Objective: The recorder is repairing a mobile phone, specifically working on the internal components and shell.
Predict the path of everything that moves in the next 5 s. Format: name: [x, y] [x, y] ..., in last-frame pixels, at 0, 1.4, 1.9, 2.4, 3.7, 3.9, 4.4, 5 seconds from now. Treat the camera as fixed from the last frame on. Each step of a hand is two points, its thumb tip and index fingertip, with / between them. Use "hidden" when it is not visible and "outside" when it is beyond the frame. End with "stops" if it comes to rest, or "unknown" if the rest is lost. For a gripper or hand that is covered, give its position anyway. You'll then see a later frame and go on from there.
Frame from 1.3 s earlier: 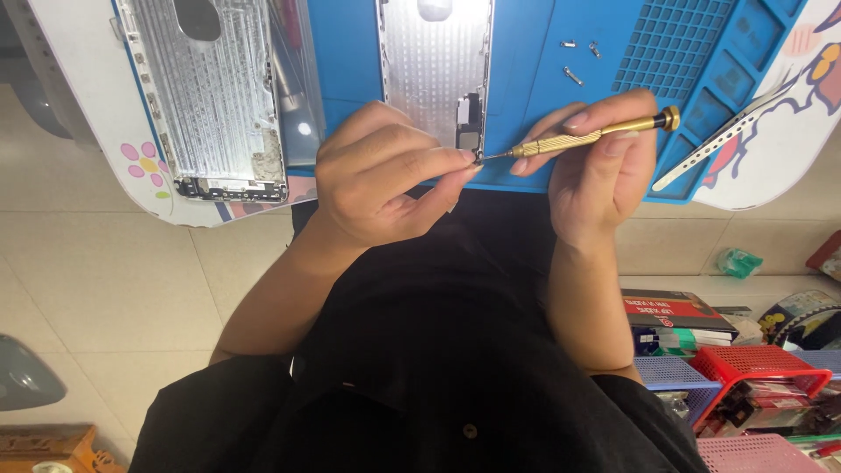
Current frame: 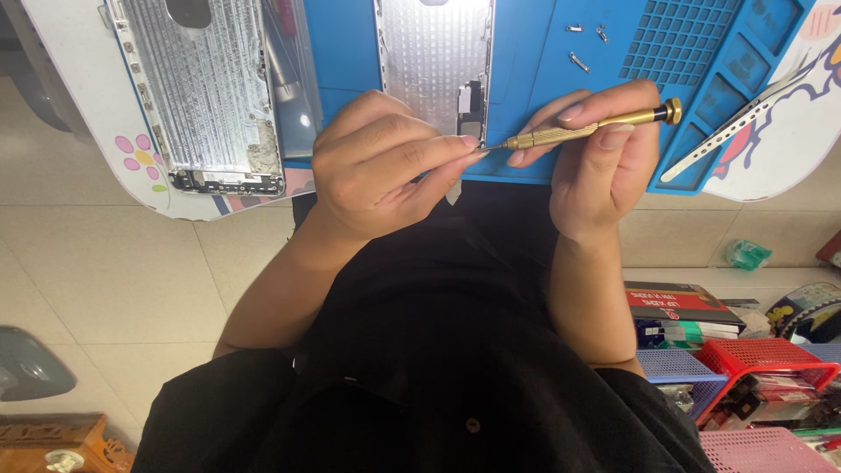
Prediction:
gold precision screwdriver: [585, 130] [583, 122] [575, 120] [559, 121] [563, 141] [571, 159] [582, 175] [604, 196]
silver phone housing with speaker module: [435, 55] [428, 51] [428, 51] [428, 51] [428, 51] [428, 51] [429, 71] [442, 72]
left hand: [478, 150]/[468, 144] [444, 188]/[446, 155] [346, 20]/[359, 30] [334, 15]/[346, 18] [384, 135]/[350, 56] [397, 151]/[380, 82] [450, 192]/[438, 152] [446, 188]/[447, 157]
right hand: [617, 126]/[580, 114] [624, 120]/[580, 114] [606, 115]/[571, 115] [547, 117]/[558, 116] [558, 140]/[564, 127] [569, 157]/[578, 145] [577, 186]/[581, 175] [602, 205]/[604, 188]

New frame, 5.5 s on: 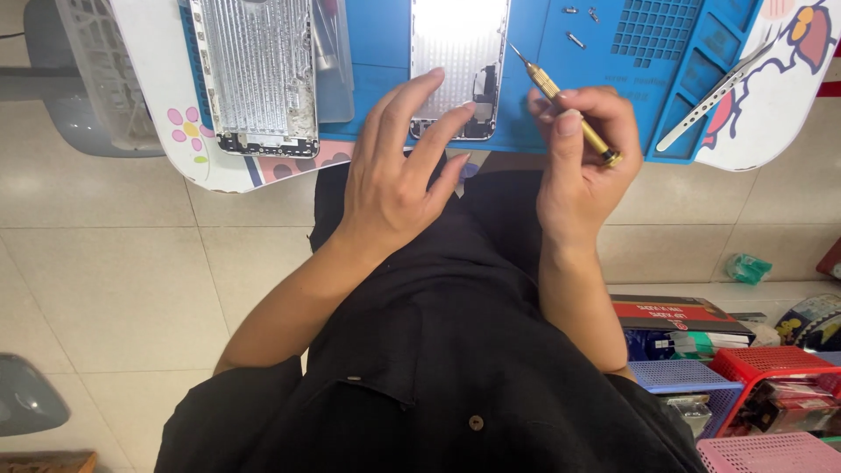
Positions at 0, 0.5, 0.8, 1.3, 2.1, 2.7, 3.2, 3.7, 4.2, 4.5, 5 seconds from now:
gold precision screwdriver: [568, 108] [547, 84] [543, 88] [542, 96] [488, 93] [478, 89] [479, 92] [478, 90] stops
silver phone housing with speaker module: [459, 46] [456, 45] [456, 45] [460, 56] [450, 67] stops
left hand: [459, 155]/[467, 106] [460, 152]/[458, 109] [461, 152]/[457, 110] [446, 148]/[456, 122] [430, 171]/[437, 162] stops
right hand: [565, 111]/[563, 109] [548, 97]/[548, 89] [549, 104]/[547, 99] [550, 110]/[552, 96] [470, 89]/[473, 77] [478, 94]/[467, 81] [471, 93]/[469, 85] [475, 95]/[470, 84] [485, 92]/[494, 91] [474, 89]/[490, 82] [461, 91]/[483, 83]

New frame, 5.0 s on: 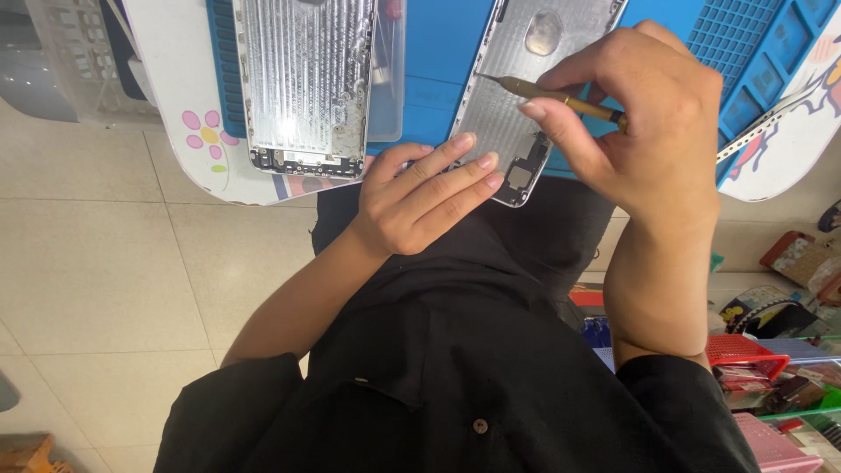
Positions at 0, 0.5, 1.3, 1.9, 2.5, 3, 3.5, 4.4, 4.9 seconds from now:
gold precision screwdriver: [559, 99] [563, 95] [566, 93] [567, 94] [568, 94] [564, 92] [560, 93] [690, 188] [656, 205]
silver phone housing with speaker module: [526, 76] [532, 78] [529, 78] [527, 78] [528, 78] [530, 76] [530, 75] [536, 54] [539, 71]
left hand: [480, 183]/[495, 175] [486, 177]/[503, 176] [488, 178]/[500, 175] [486, 176]/[499, 175] [487, 176]/[500, 175] [489, 178]/[500, 174] [489, 179]/[500, 175] [508, 162]/[524, 152] [504, 190]/[524, 162]
right hand: [534, 103]/[566, 98] [540, 105]/[576, 88] [550, 97]/[577, 95] [537, 112]/[570, 75] [552, 97]/[583, 89] [551, 95]/[576, 87] [551, 97]/[566, 88] [697, 213]/[682, 187] [644, 222]/[642, 201]

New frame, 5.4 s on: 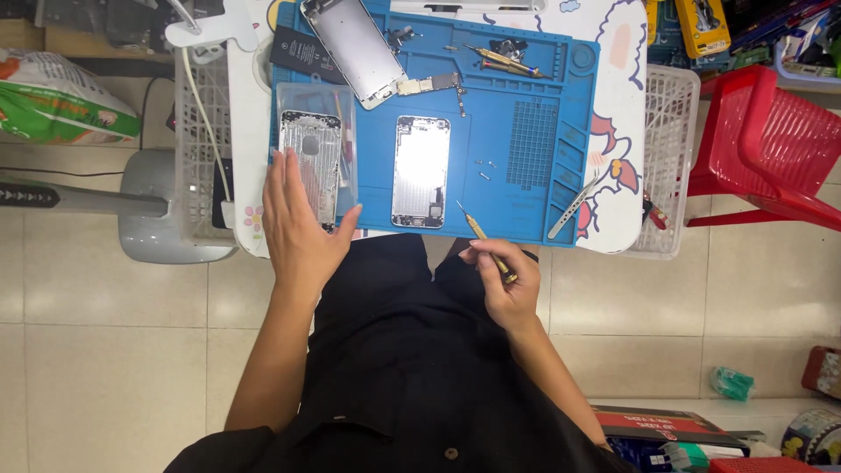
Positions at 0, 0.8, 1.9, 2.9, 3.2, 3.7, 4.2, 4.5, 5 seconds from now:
gold precision screwdriver: [485, 242] [542, 283] hidden [647, 308] [614, 307] [550, 258] [492, 221] [509, 255] [488, 255]
worn ribbed silver phone housing: [313, 168] [381, 233] [456, 314] [543, 246] [537, 251] [468, 229] [427, 227] [445, 237] [486, 239]
left hand: [358, 211]/[288, 152] [391, 276]/[368, 192] [419, 283]/[463, 268] [511, 207]/[574, 232] [508, 208]/[565, 236] [437, 197]/[492, 221] [395, 189]/[449, 202] [416, 202]/[468, 208] [446, 212]/[484, 215]
right hand: [482, 254]/[476, 244] [519, 286]/[495, 283] outside [654, 308]/[631, 295] [620, 311]/[594, 297] [580, 255]/[531, 259] [506, 222]/[491, 221] [500, 268]/[505, 253] [485, 260]/[493, 245]

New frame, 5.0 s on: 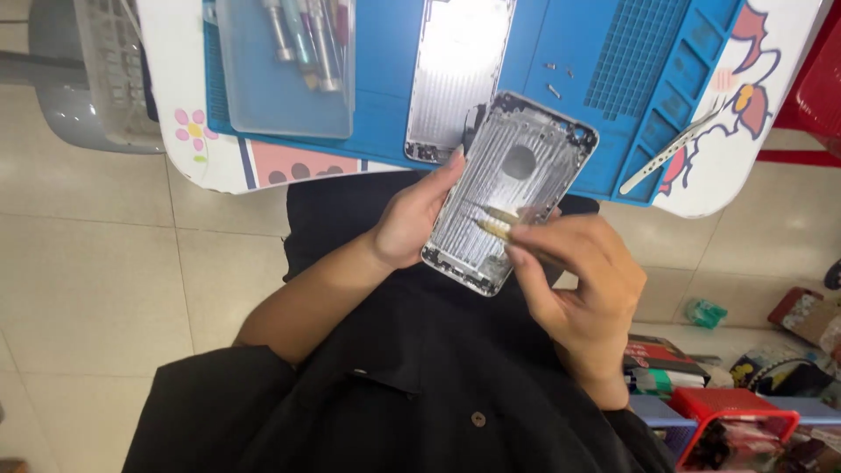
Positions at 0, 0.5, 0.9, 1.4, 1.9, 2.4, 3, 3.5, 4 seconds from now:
gold precision screwdriver: [515, 239] [503, 215] [509, 206] [507, 197] [509, 198] [504, 199] stops
worn ribbed silver phone housing: [506, 194] [498, 192] [493, 188] [497, 179] [501, 172] stops
left hand: [454, 152]/[508, 158] [447, 149]/[493, 150] [446, 144]/[495, 153] [443, 135]/[494, 147] [447, 131]/[496, 135] stops
right hand: [508, 243]/[526, 228] [494, 228]/[502, 206] [501, 219]/[507, 195] [500, 218]/[506, 190] [502, 213]/[511, 188] [499, 214]/[508, 192] stops

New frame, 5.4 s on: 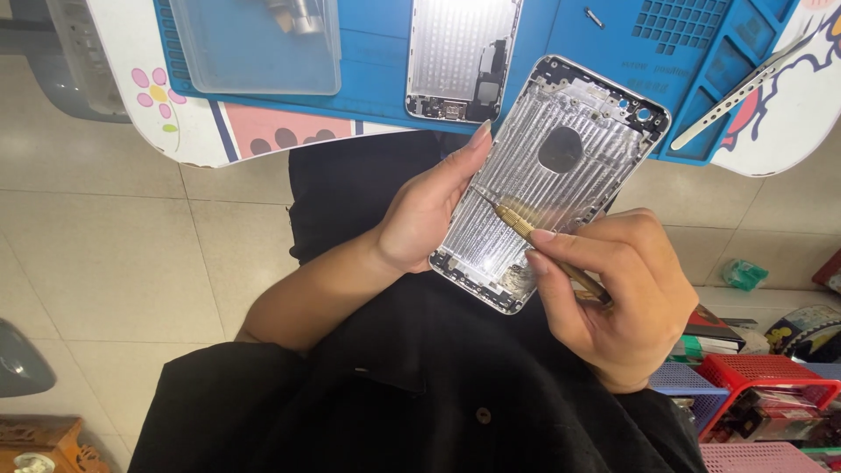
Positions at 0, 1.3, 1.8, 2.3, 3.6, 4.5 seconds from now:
gold precision screwdriver: [541, 242] [534, 273] [507, 249] [469, 226] [475, 217] [493, 227]
worn ribbed silver phone housing: [547, 185] [541, 207] [501, 205] [477, 214] [469, 205] [492, 222]
left hand: [475, 138]/[534, 132] [475, 157]/[538, 154] [452, 153]/[521, 161] [457, 159]/[508, 200] [450, 155]/[505, 183] [457, 163]/[518, 193]
right hand: [532, 248]/[550, 236] [519, 285]/[545, 265] [493, 261]/[534, 211] [459, 234]/[464, 209] [461, 224]/[461, 177] [491, 244]/[506, 236]

